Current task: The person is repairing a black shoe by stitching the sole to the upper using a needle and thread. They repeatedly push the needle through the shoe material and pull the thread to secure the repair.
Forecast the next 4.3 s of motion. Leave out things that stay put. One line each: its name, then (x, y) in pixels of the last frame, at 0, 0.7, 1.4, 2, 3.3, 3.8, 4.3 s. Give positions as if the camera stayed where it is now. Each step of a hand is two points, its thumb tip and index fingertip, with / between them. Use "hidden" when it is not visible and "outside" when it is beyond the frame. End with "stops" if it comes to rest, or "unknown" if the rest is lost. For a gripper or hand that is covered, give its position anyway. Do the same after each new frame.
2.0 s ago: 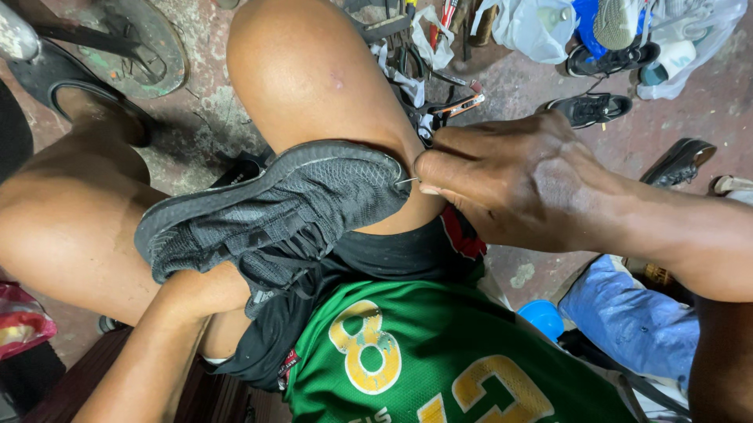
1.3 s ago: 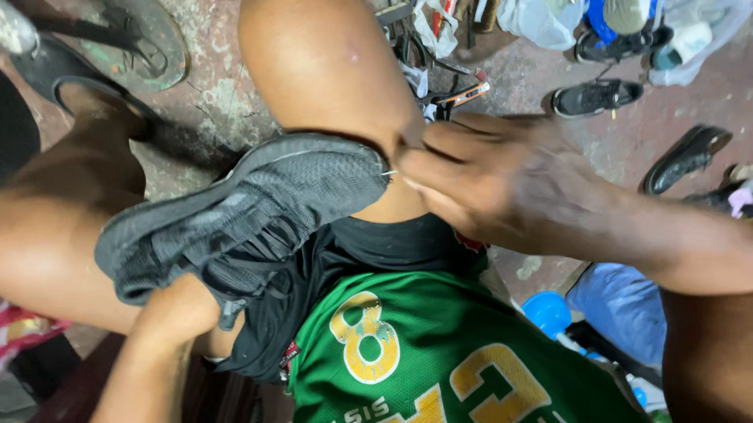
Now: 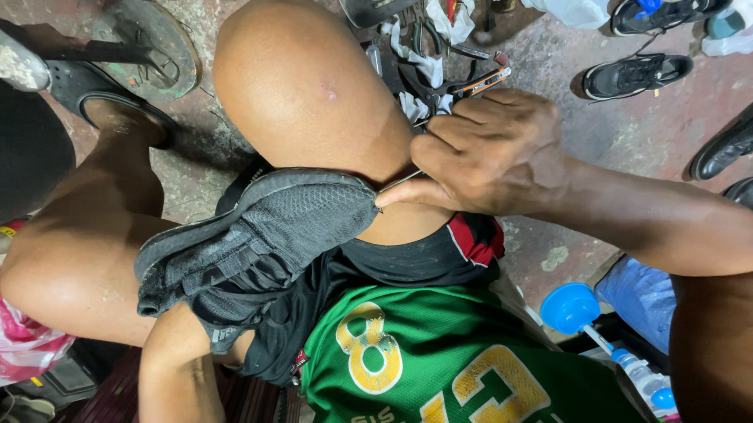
black mesh sneaker: (253, 244) (264, 248) (222, 277) (197, 282) stops
wooden-handled stitching awl: (412, 176) (461, 171) (428, 203) (441, 192) hidden (452, 163) (477, 161)
black thread: (378, 208) (402, 186) (391, 212) (403, 209) hidden hidden (421, 145)
left hand: (237, 313)/(245, 282) (273, 320)/(241, 293) (319, 197)/(300, 168) (340, 201)/(331, 138) unknown
right hand: (389, 201)/(468, 166) (430, 207)/(496, 163) (385, 231)/(384, 188) (432, 213)/(428, 220) unknown

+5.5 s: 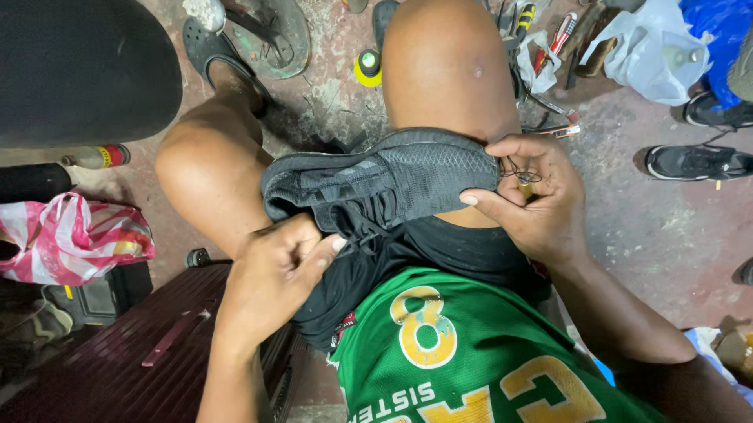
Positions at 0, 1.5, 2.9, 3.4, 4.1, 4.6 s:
black mesh sneaker: (379, 186) (382, 186) (380, 195) (369, 193) (385, 193) (362, 195)
wooden-handled stitching awl: (524, 180) (532, 189) (579, 189) (527, 217) (564, 197) (630, 178)
black thread: (508, 172) (514, 170) (528, 196) (519, 148) (532, 141) (555, 186)
left hand: (331, 248)/(311, 253) (314, 221)/(291, 260) (327, 223)/(307, 232) (313, 223)/(297, 249) (337, 241)/(321, 228) (370, 228)/(377, 183)
right hand: (469, 196)/(495, 152) (485, 224)/(505, 144) (527, 189)/(550, 181) (489, 198)/(507, 203) (540, 197)/(533, 194) (631, 166)/(619, 178)

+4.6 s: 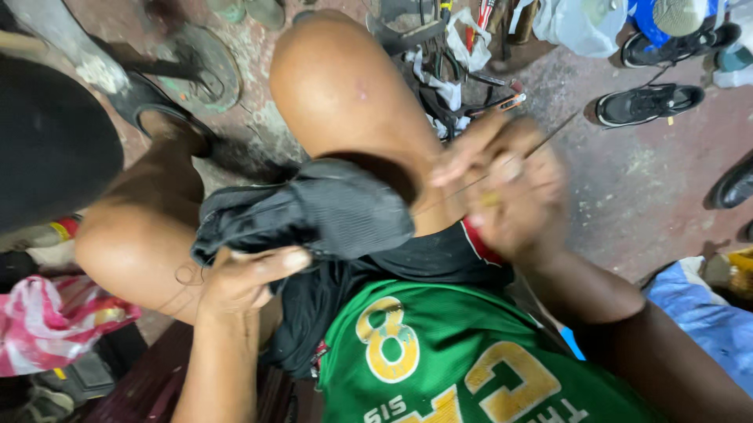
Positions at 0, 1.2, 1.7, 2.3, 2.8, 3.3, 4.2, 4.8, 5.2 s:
black mesh sneaker: (304, 221) (267, 219) (274, 212) (274, 212) (277, 208) (281, 207) (286, 199) (282, 193) (268, 176)
wooden-handled stitching awl: (506, 176) (345, 248) (343, 253) (334, 250) (325, 241) (361, 267) (334, 257) (348, 236) (366, 206)
black thread: (441, 197) (389, 207) stops
left hand: (297, 265)/(300, 216) (223, 223)/(249, 201) (253, 211)/(266, 194) (252, 210)/(275, 194) (250, 207)/(270, 191) (250, 204)/(269, 185) (253, 196)/(270, 182) (253, 191)/(272, 175) (261, 200)/(276, 181)
right hand: (502, 166)/(498, 177) (320, 274)/(298, 228) (320, 274)/(314, 234) (320, 265)/(312, 229) (336, 244)/(310, 225) (345, 261)/(318, 250) (345, 248)/(311, 240) (363, 237)/(323, 219) (394, 211)/(360, 193)

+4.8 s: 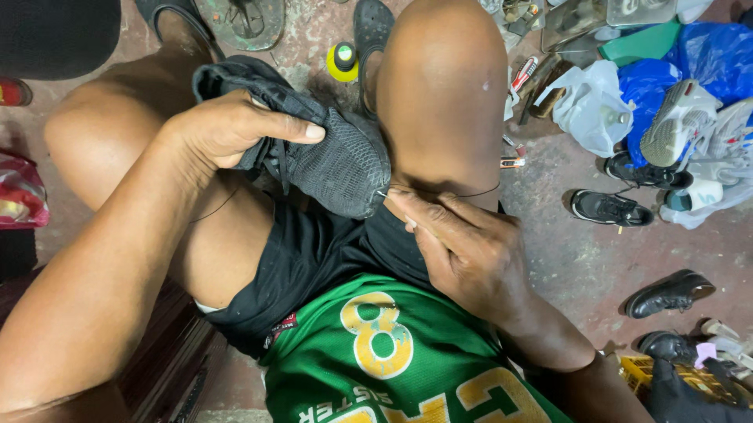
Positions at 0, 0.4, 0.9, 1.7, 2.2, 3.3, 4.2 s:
black mesh sneaker: (308, 153) (312, 127) (307, 142) (318, 146) (334, 153) (307, 164) (314, 147)
wooden-handled stitching awl: (412, 211) (436, 191) (462, 189) (448, 192) (492, 207) (423, 217) (431, 192)
black thread: (473, 194) (473, 194) (473, 194) (473, 194) (473, 197) (393, 209) (404, 208)
left hand: (310, 135)/(327, 129) (318, 146)/(332, 136) (328, 195)/(338, 165) (313, 181)/(325, 146) (305, 151)/(328, 128) (304, 127)/(329, 136) (294, 133)/(319, 117)
right hand: (421, 220)/(401, 186) (457, 206)/(440, 176) (484, 212)/(472, 185) (478, 217)/(463, 186) (447, 201)/(470, 174) (386, 219)/(396, 196) (413, 197)/(425, 168)

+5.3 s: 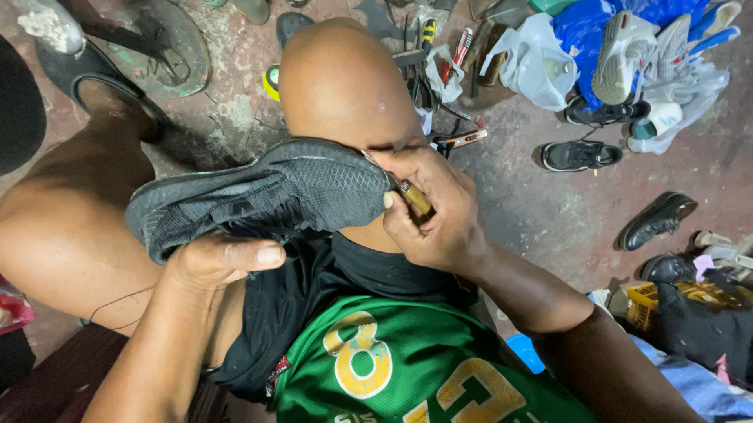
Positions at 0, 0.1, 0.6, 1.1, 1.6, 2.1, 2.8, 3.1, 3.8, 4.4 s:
black mesh sneaker: (261, 197) (251, 196) (244, 215) (242, 237) (254, 238) (257, 240) (260, 234) (260, 233) (260, 225) (261, 224)
wooden-handled stitching awl: (409, 193) (401, 193) (370, 227) (362, 232) (356, 226) (355, 219) (384, 234) (391, 246) (374, 265) (377, 267)
black thread: (393, 182) (383, 183) (355, 224) (324, 270) (319, 266) (322, 264) (341, 267) (361, 253) (408, 221) (408, 221)
left hand: (268, 251)/(298, 179) (252, 242)/(284, 179) (201, 178)/(254, 181) (237, 181)/(267, 192) (251, 183)/(286, 197) (260, 183)/(292, 201) (260, 186)/(291, 201) (259, 186)/(287, 199) (249, 183)/(277, 191) (247, 185)/(275, 187)
right hand: (389, 194)/(380, 155) (383, 194)/(371, 155) (348, 262)/(330, 210) (343, 254)/(323, 213) (330, 245)/(320, 206) (324, 239)/(320, 203) (358, 260)/(348, 217) (370, 274)/(359, 240) (385, 260)/(353, 246) (376, 265)/(342, 248)

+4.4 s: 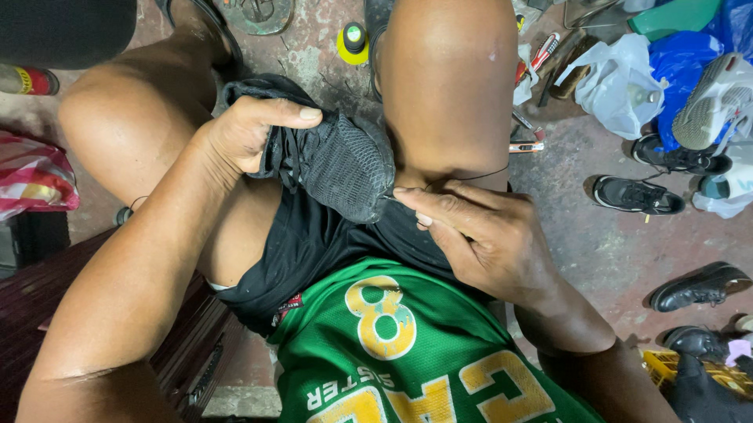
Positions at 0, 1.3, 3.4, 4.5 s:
black mesh sneaker: (320, 153) (331, 136) (339, 136) (354, 124)
wooden-handled stitching awl: (433, 216) (495, 182) hidden (500, 154)
black thread: (482, 175) (443, 178) (496, 179) (250, 160)
left hand: (319, 108)/(343, 120) (316, 96)/(340, 105) (312, 89)/(339, 110) (153, 142)/(145, 142)
right hand: (431, 215)/(405, 185) (478, 187)/(471, 197) outside (426, 184)/(454, 109)

